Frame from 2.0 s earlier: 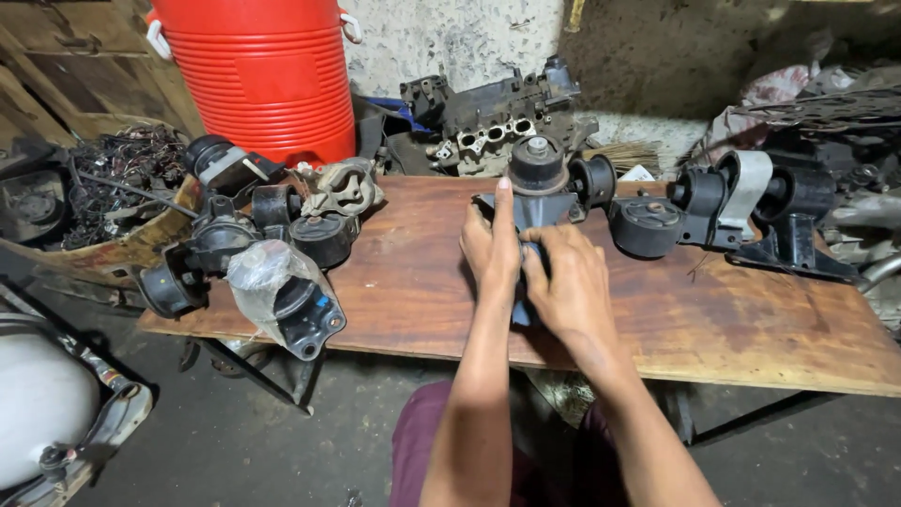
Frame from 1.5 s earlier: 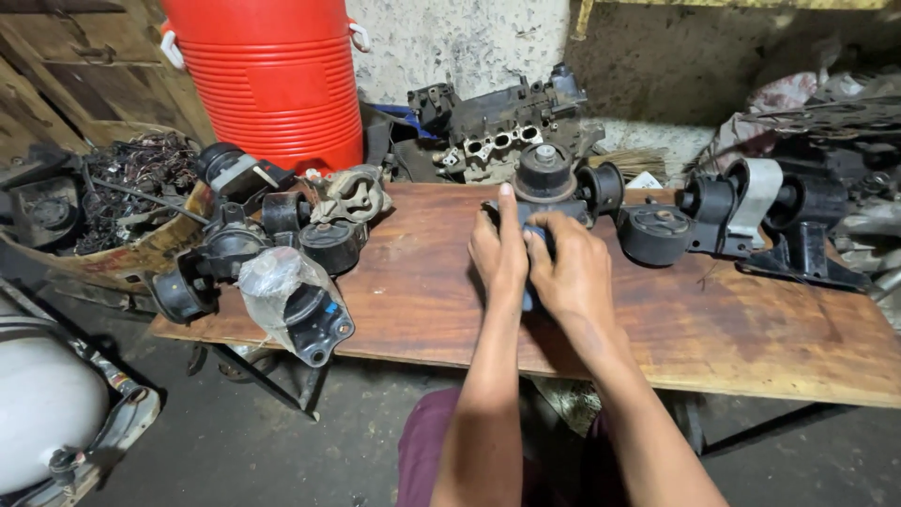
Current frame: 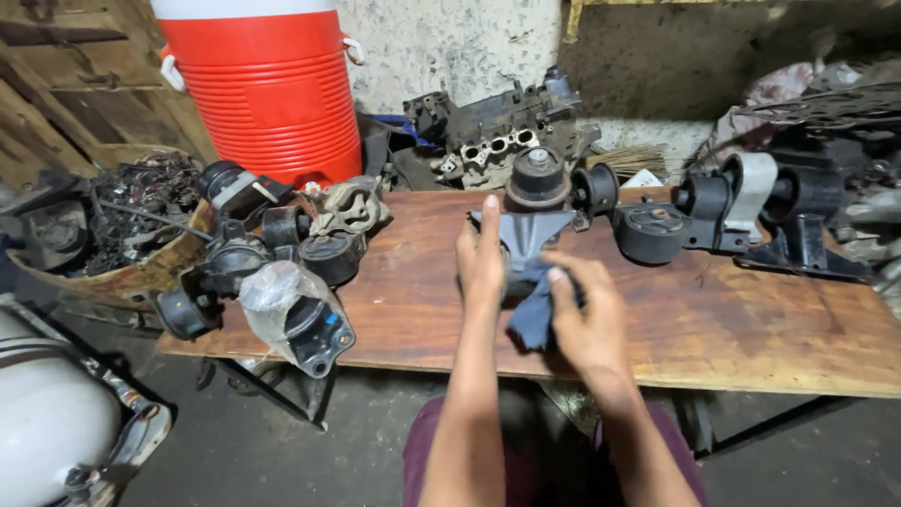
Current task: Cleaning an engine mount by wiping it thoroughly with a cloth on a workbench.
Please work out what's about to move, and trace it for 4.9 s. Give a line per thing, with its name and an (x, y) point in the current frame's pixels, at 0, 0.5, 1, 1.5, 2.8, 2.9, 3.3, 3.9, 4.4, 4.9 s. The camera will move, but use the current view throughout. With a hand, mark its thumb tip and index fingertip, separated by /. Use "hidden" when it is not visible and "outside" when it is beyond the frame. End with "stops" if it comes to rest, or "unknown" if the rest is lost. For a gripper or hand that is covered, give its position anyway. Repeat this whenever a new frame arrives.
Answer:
black engine mount with metal bracket: (522, 246) (512, 260) (503, 268) (497, 270) (497, 268) stops
blue-grey cloth: (539, 310) (584, 273) (520, 249) (507, 245) (507, 253) (507, 253) (509, 255) (506, 255) (514, 266) (522, 277)
left hand: (496, 198)/(482, 213) (476, 226)/(487, 225) (459, 229)/(477, 248) (462, 232)/(470, 252) (459, 235)/(476, 258) (460, 234)/(475, 258) (462, 228)/(480, 253) (461, 227)/(483, 247) (461, 227)/(483, 243) (461, 210)/(468, 229)
right hand: (556, 276)/(543, 252) (644, 246)/(653, 230) (533, 261)/(530, 236) (513, 231)/(520, 234) (507, 287)/(518, 236) (504, 288)/(519, 238) (512, 288)/(518, 233) (501, 266)/(519, 236) (486, 236)/(503, 239) (528, 267)/(527, 242)

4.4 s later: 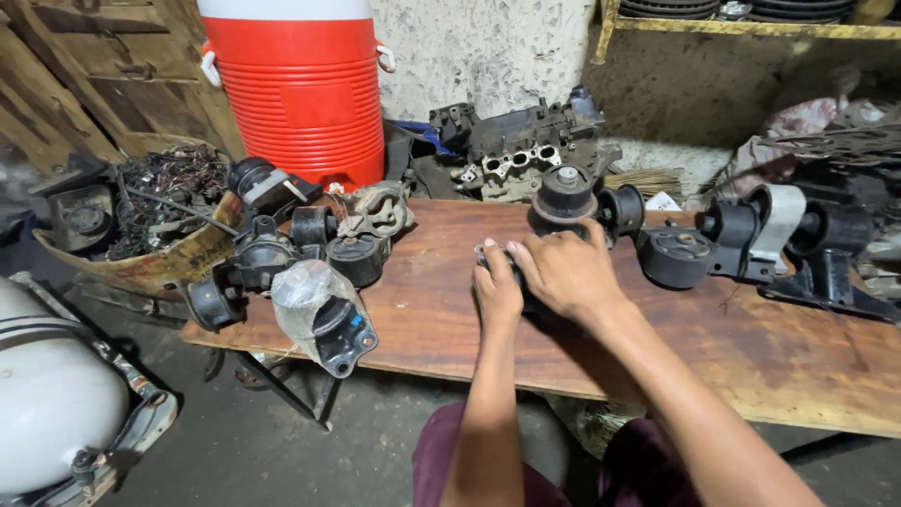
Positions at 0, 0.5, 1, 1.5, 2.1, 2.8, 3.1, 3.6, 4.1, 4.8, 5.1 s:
blue-grey cloth: (543, 281) (550, 293) (522, 261) (566, 297) (524, 293) (599, 271) (546, 278) (551, 263) (548, 265) (528, 219) (544, 255)
left hand: (489, 239)/(508, 255) (492, 222)/(494, 241) (496, 219)/(491, 236) (497, 221)/(486, 243) (507, 222)/(510, 238) (504, 214)/(504, 220) (509, 211)/(513, 225) (513, 210)/(521, 220) (508, 209)/(515, 225) (497, 211)/(506, 225) (498, 211)/(508, 227)
right hand: (515, 249)/(530, 253) (558, 283)/(556, 259) (529, 259)/(534, 239) (572, 278)/(574, 254) (533, 288)/(539, 271) (622, 232)/(621, 214) (534, 282)/(538, 265) (524, 233)/(525, 222) (542, 265)/(535, 246) (510, 208)/(513, 199) (515, 230)/(516, 217)

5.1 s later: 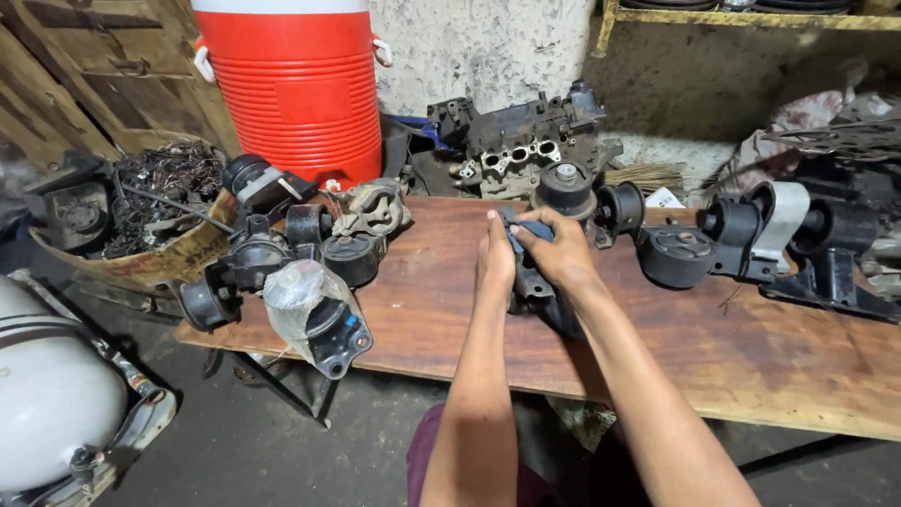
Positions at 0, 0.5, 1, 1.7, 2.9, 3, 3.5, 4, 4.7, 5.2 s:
blue-grey cloth: (541, 253) (521, 217) (545, 244) (584, 298) (555, 314) (547, 320) (537, 300) (534, 283) (541, 333) (547, 312)
left hand: (493, 209)/(504, 225) (489, 205)/(504, 228) (495, 204)/(514, 227) (546, 247)/(530, 209) (550, 215)/(541, 220) (549, 217)/(545, 222) (558, 222)/(546, 226) (559, 223)/(545, 224) (565, 231)/(553, 228) (563, 232)/(547, 227)
right hand: (512, 228)/(512, 215) (499, 207)/(499, 197) (535, 240)/(524, 218) (617, 262)/(614, 236) (549, 280)/(544, 265) (550, 288)/(540, 274) (546, 291)/(545, 276) (539, 297)/(539, 272) (550, 324)/(555, 329) (558, 296)/(553, 269)

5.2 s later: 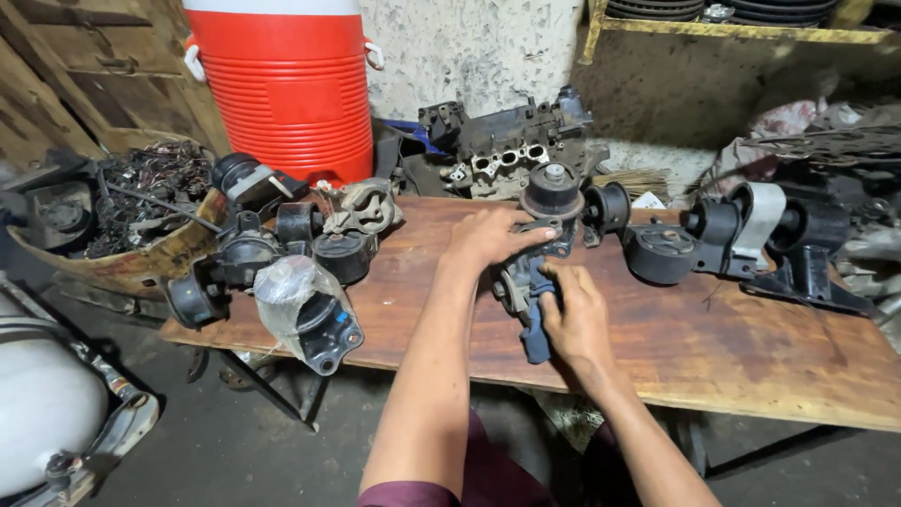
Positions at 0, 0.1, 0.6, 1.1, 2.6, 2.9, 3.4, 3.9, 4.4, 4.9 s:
black engine mount with metal bracket: (518, 277) (516, 276) (511, 275) (516, 271) (523, 281) (524, 281) (511, 265) (506, 261) (514, 264) (516, 266)
blue-grey cloth: (536, 310) (536, 308) (530, 300) (532, 324) (554, 344) (550, 333) (519, 283) (538, 298) (522, 288) (524, 293)
right hand: (547, 294)/(543, 267) (545, 293)/(538, 265) (539, 268)/(545, 253) (539, 302)/(525, 274) (558, 349)/(565, 336) (559, 295)/(557, 273) (517, 321)/(507, 285) (510, 286)/(504, 260) (514, 315)/(512, 301) (516, 310)/(522, 298)

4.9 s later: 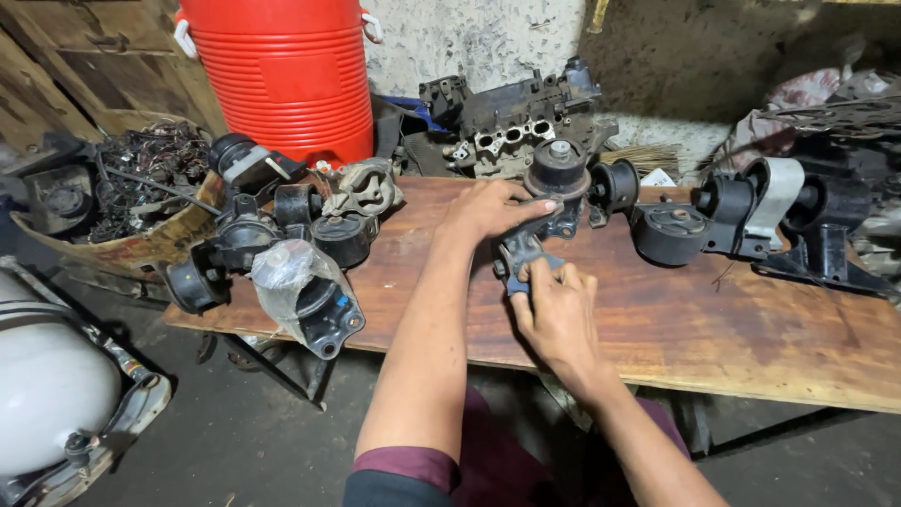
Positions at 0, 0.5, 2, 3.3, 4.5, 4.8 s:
blue-grey cloth: (529, 277) (534, 279) (533, 308) (533, 309) (554, 294) (555, 308)
right hand: (521, 294)/(527, 282) (513, 314)/(511, 267) (518, 288)/(531, 281) (531, 302)/(539, 284) (528, 331)/(512, 301) (549, 349)/(526, 325)

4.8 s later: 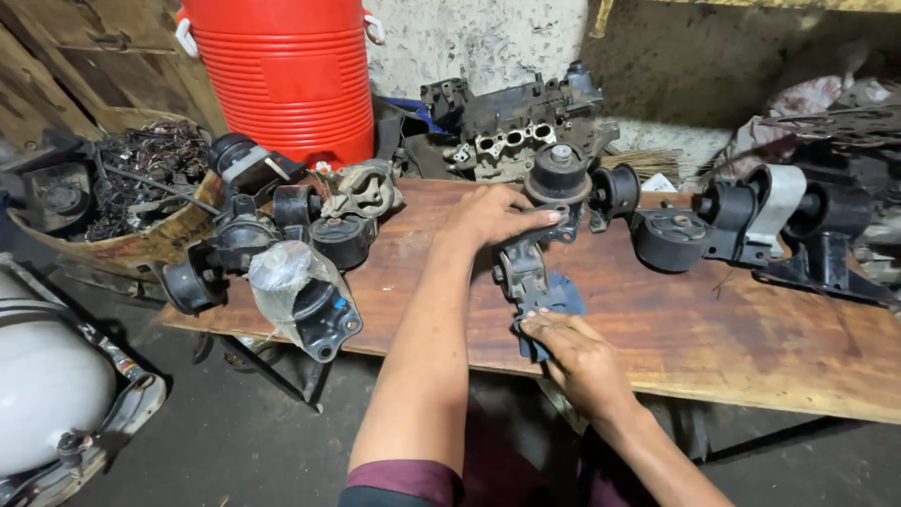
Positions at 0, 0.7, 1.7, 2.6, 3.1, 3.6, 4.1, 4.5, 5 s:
black engine mount with metal bracket: (524, 265) (523, 257) (525, 260) (524, 254) (519, 247) (506, 257) (514, 243) (509, 228) (495, 259)
blue-grey cloth: (555, 310) (550, 299) (548, 305) (572, 311) (575, 310) (580, 305) (590, 308) (580, 304) (535, 329)
left hand: (562, 216)/(537, 217) (554, 207)/(541, 217) (551, 199)/(536, 213) (533, 193)/(507, 207) (517, 272)/(499, 208) (509, 230)/(484, 229) (546, 271)/(475, 233) (515, 244)/(479, 212) (487, 216)/(483, 202)
right hand: (548, 351)/(525, 327) (564, 244)/(560, 237) (543, 228)/(549, 236) (600, 266)/(604, 261) (609, 272)/(611, 270) (633, 267)/(632, 265) (652, 273)/(643, 279) (622, 269)/(620, 263) (510, 296)/(499, 265)

